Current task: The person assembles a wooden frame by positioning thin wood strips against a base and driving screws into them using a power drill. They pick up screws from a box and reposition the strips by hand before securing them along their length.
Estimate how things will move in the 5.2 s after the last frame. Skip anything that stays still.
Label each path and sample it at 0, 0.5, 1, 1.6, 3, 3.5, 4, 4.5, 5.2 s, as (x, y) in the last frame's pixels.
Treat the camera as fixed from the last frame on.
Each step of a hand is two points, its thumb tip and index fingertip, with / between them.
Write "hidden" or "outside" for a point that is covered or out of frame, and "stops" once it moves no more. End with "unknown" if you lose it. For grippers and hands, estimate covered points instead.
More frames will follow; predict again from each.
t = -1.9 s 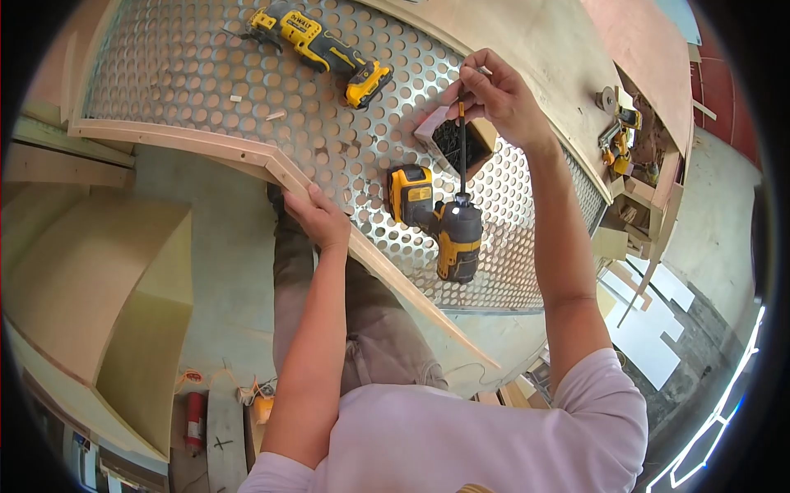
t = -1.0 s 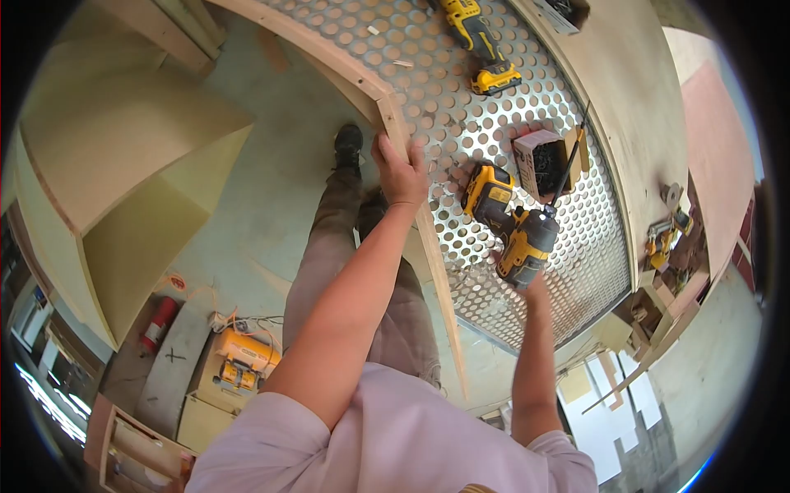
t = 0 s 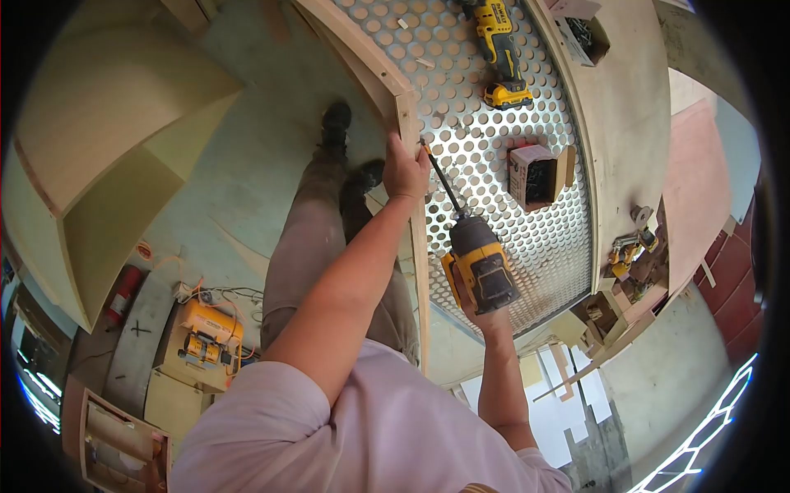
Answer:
yellow and black cordless drill: (478, 259) (471, 243) (466, 248) (466, 251) (464, 243) (464, 249) (462, 246) (461, 238) (448, 218)
small black screw: (421, 139) (409, 123) (409, 136) (408, 141) (405, 135) (410, 140) (407, 134) (406, 130) (401, 124)
left hand: (425, 144)/(399, 130) (426, 145)/(398, 131) (428, 145)/(397, 128) (430, 141)/(401, 133) (423, 142)/(399, 131) (423, 145)/(390, 120) stops
right hand: (453, 282)/(464, 264) (453, 269)/(459, 250) (449, 272)/(455, 253) (446, 278)/(459, 258) (449, 274)/(459, 251) (452, 278)/(464, 254) (446, 277)/(465, 245) (450, 269)/(460, 246) (436, 263)/(449, 230)

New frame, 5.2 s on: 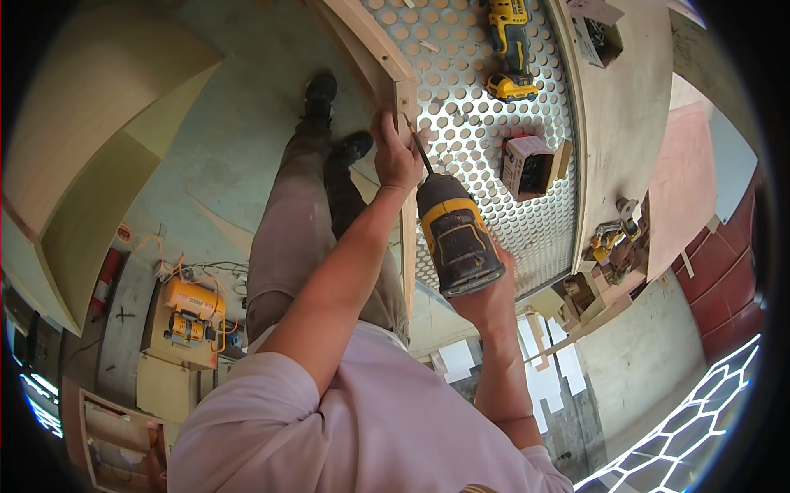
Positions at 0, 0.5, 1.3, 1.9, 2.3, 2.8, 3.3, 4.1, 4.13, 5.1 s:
yellow and black cordless drill: (457, 233) (460, 228) (461, 224) (457, 219) (455, 218) (449, 219) (445, 209) (450, 203) stops
left hand: (424, 132)/(386, 106) (430, 129)/(407, 125) (424, 126)/(404, 132) stops
right hand: (436, 268)/(452, 237) (435, 266)/(453, 232) (435, 255)/(458, 226) (442, 245)/(457, 212) (445, 243)/(456, 208) (445, 242)/(456, 212) (435, 238)/(459, 209) (447, 230)/(454, 197) (447, 230)/(454, 197) (443, 232)/(463, 196)

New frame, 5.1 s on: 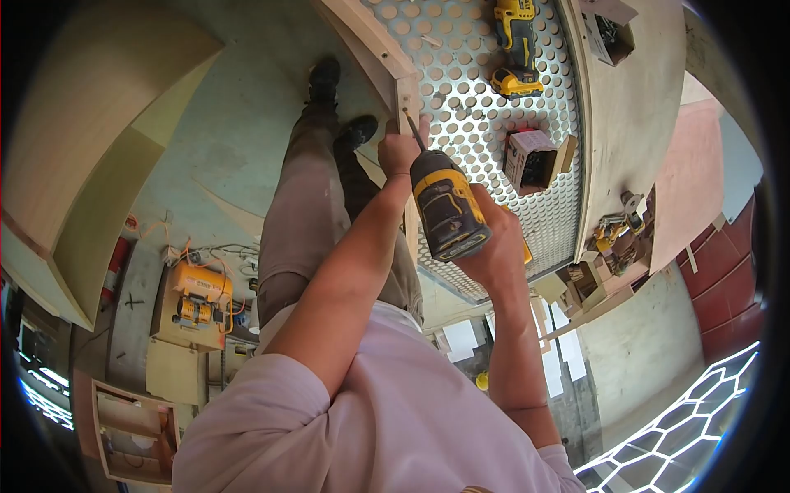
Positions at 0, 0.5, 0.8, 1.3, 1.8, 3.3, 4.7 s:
yellow and black cordless drill: (447, 206) (528, 212) (541, 182) (486, 122) (500, 228) (476, 241) (476, 241)
long thin wood strip: (411, 219) (410, 219) (408, 218) (410, 213) (411, 208) (424, 205) (413, 227)
left hand: (428, 121)/(405, 126) (429, 119)/(407, 127) (428, 119)/(407, 127) (428, 122)/(409, 131) (415, 111)/(383, 109) (413, 113)/(423, 75) (404, 197)/(414, 198)
right hand: (440, 234)/(460, 200) (485, 215)/(492, 203) (471, 141)/(504, 109) (434, 103)/(442, 87) (477, 223)/(483, 217) (424, 241)/(435, 236) (410, 268)/(414, 268)

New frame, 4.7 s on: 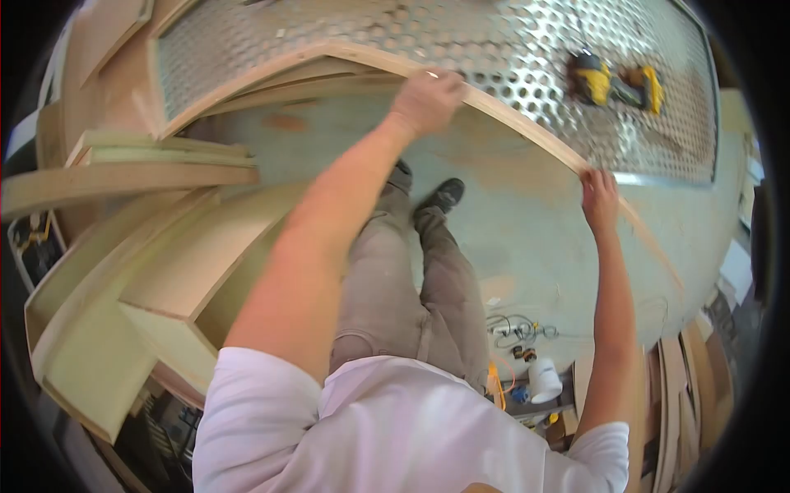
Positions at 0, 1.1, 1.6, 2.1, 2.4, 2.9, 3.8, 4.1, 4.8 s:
yellow and black cordless drill: (607, 84) (607, 84) (607, 84) (607, 84) (607, 84) (607, 84) (585, 280) (552, 289) (546, 263)
long thin wood strip: (512, 120) (562, 152) (557, 149) (553, 149) (532, 132) (513, 122) stops
left hand: (454, 100)/(460, 91) (527, 139)/(548, 127) (528, 141)/(545, 127) (527, 143)/(542, 123) (519, 4)/outside outside outside outside outside
right hand: (585, 178)/(589, 173) (588, 185)/(594, 179) (587, 184)/(592, 171) (585, 186)/(594, 169) (601, 170)/(609, 150) (624, 97)/(612, 57) (570, 275)/(578, 272) (534, 295)/(542, 294) (515, 259)/(514, 256)

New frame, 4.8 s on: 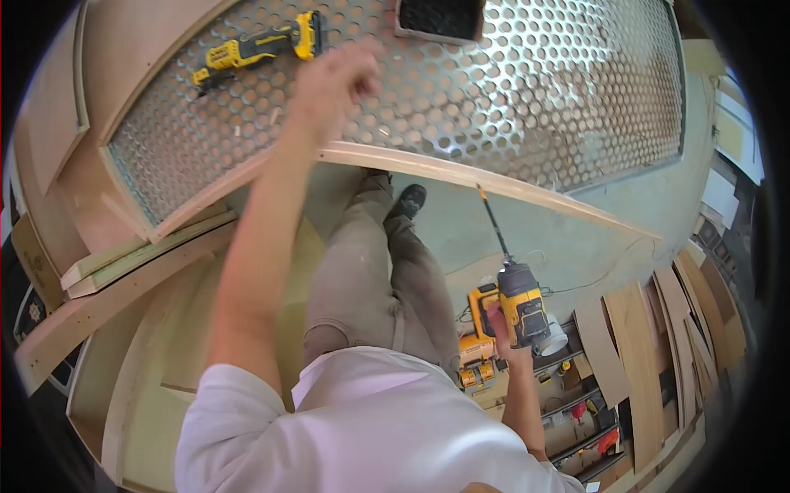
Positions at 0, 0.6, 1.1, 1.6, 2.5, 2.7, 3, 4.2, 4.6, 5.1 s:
yellow and black cordless drill: (516, 306) (504, 319) (514, 302) (520, 272) (534, 251) (535, 249) (536, 245) (540, 244) (508, 234) (481, 254)
long thin wood strip: (475, 180) (475, 180) (475, 180) (475, 180) (473, 203) (471, 207) (471, 213) (465, 226) (469, 234) (561, 228)
small black screw: hidden hidden (460, 215) (454, 203) (447, 242) (446, 240) (446, 236) (447, 227) hidden hidden
left hand: (365, 59)/(373, 51) (445, 227)/(453, 233) (458, 213)/(468, 216) (454, 185)/(467, 186) (429, 188)/(431, 180) (429, 186)/(428, 181) (429, 188)/(429, 182) (431, 180)/(434, 168) (459, 221)/(461, 205) (518, 196)/(531, 180)
right hand: (490, 314)/(490, 309) (479, 337)/(484, 328) (488, 322)/(495, 312) (496, 299)/(503, 283) (501, 289)/(513, 280) (502, 288)/(514, 280) (505, 285)/(516, 275) (509, 282)/(521, 271) (506, 280)/(514, 262) (505, 295)/(502, 281)

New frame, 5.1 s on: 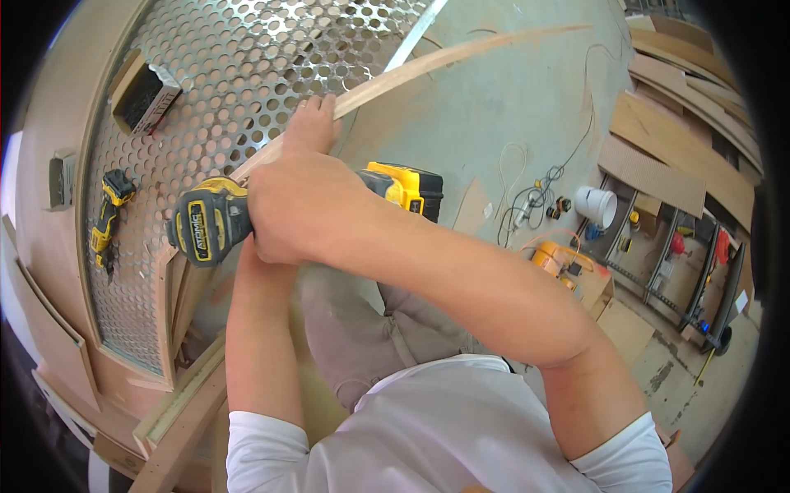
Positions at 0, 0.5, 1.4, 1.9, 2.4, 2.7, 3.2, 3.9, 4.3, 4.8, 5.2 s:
yellow and black cordless drill: (241, 216) (243, 208) (279, 194) (276, 196) (278, 193) (270, 201) (264, 215) (265, 212) (252, 217) (260, 209) (279, 200)
long thin wood strip: (352, 99) (332, 112) (212, 191) (210, 164) (210, 164) (223, 159) (226, 148) (229, 133) (228, 131) (229, 135) (227, 139)
small black screw: hidden hidden (209, 205) (208, 186) (208, 187) (205, 185) (207, 177) (211, 174) (207, 174) (212, 175) (223, 178)
left hand: (337, 121)/(331, 97) (332, 140)/(325, 113) (215, 172)/(212, 173) (119, 226)/(137, 205) (159, 192)/(167, 191) (211, 157)/(217, 171) (216, 155)/(221, 167) (214, 153)/(218, 166) stops
right hand: (277, 231)/(280, 218) (284, 217)/(289, 194) (291, 232)/(283, 205) (291, 239)/(274, 198) (293, 236)/(279, 197) (276, 246)/(271, 203) (264, 251)/(269, 205) (265, 246)/(272, 202) (256, 249)/(262, 201) (268, 242)/(268, 195) (290, 237)/(285, 188)

